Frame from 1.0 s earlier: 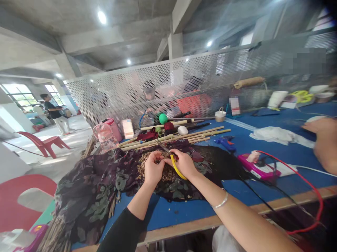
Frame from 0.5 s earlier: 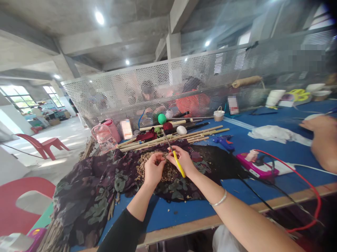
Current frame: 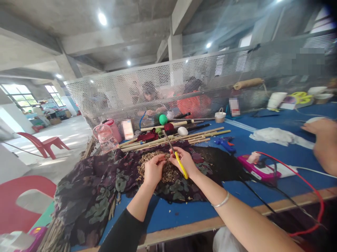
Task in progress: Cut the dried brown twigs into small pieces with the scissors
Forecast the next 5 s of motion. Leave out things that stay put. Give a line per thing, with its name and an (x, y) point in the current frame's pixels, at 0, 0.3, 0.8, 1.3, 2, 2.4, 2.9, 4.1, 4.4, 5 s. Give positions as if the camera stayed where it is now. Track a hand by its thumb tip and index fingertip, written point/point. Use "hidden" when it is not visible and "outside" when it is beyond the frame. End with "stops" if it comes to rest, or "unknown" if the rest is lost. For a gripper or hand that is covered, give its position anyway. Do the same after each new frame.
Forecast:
yellow-handled scissors: (176, 154) (178, 153) (178, 155) (172, 162) (171, 163) (171, 164) (170, 164) (170, 165) (170, 164) (174, 163)
short dried brown twig: (166, 157) (164, 156) (161, 156) (159, 156) (161, 158) (159, 155) (158, 156) (157, 157) hidden hidden
left hand: (164, 162)/(165, 156) (162, 159)/(162, 156) (168, 162)/(170, 163) (160, 156)/(163, 157) (163, 157)/(167, 159) (161, 157)/(164, 157) (160, 158)/(164, 160) (159, 158)/(163, 161) (158, 157)/(161, 163) (149, 177)/(143, 173)
right hand: (170, 159)/(170, 152) (171, 158)/(172, 151) (171, 159)/(171, 153) (166, 169)/(167, 154) (164, 173)/(165, 155) (163, 171)/(164, 159) (163, 172)/(165, 157) (164, 171)/(165, 160) (164, 170)/(166, 163) (167, 165)/(170, 157)

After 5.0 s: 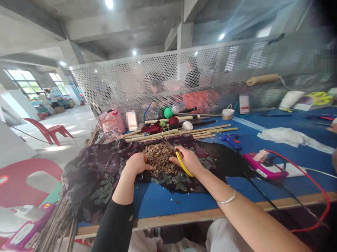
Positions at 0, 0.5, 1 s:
left hand: (152, 167)/(147, 163) (144, 152)/(148, 149) (148, 153)/(150, 152)

